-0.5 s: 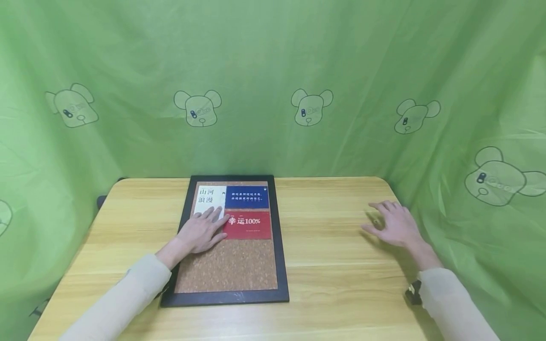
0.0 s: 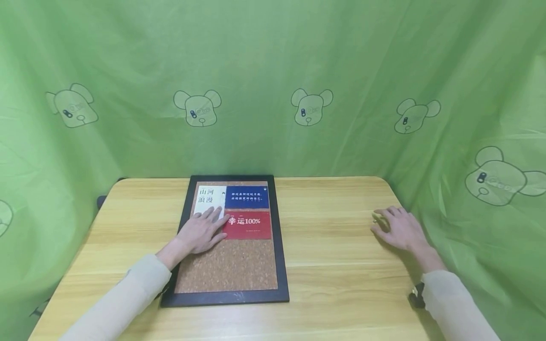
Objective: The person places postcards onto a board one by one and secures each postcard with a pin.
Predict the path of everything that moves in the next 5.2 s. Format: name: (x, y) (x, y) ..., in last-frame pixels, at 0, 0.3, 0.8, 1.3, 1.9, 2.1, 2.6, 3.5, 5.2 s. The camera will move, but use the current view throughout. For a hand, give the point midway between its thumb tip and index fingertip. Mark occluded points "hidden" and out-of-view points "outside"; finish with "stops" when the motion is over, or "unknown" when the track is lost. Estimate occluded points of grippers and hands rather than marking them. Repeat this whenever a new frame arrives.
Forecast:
small push pin: (376, 221) (376, 221) (376, 221) (374, 221) (372, 220) (371, 220) (369, 220) (370, 219) (338, 215)
right hand: (384, 218) (387, 218) (388, 218) (387, 219) (385, 219) (384, 220) (382, 220) (382, 219) (350, 216)

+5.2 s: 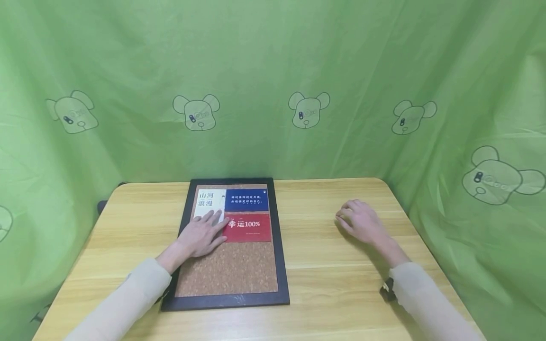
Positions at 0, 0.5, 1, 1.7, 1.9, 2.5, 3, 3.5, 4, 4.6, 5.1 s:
small push pin: (337, 217) (324, 218) (314, 218) (299, 214) (294, 213) (280, 215) (271, 215) (266, 213) stops
right hand: (349, 217) (338, 218) (326, 217) (311, 214) (307, 213) (294, 216) (286, 216) (280, 214) stops

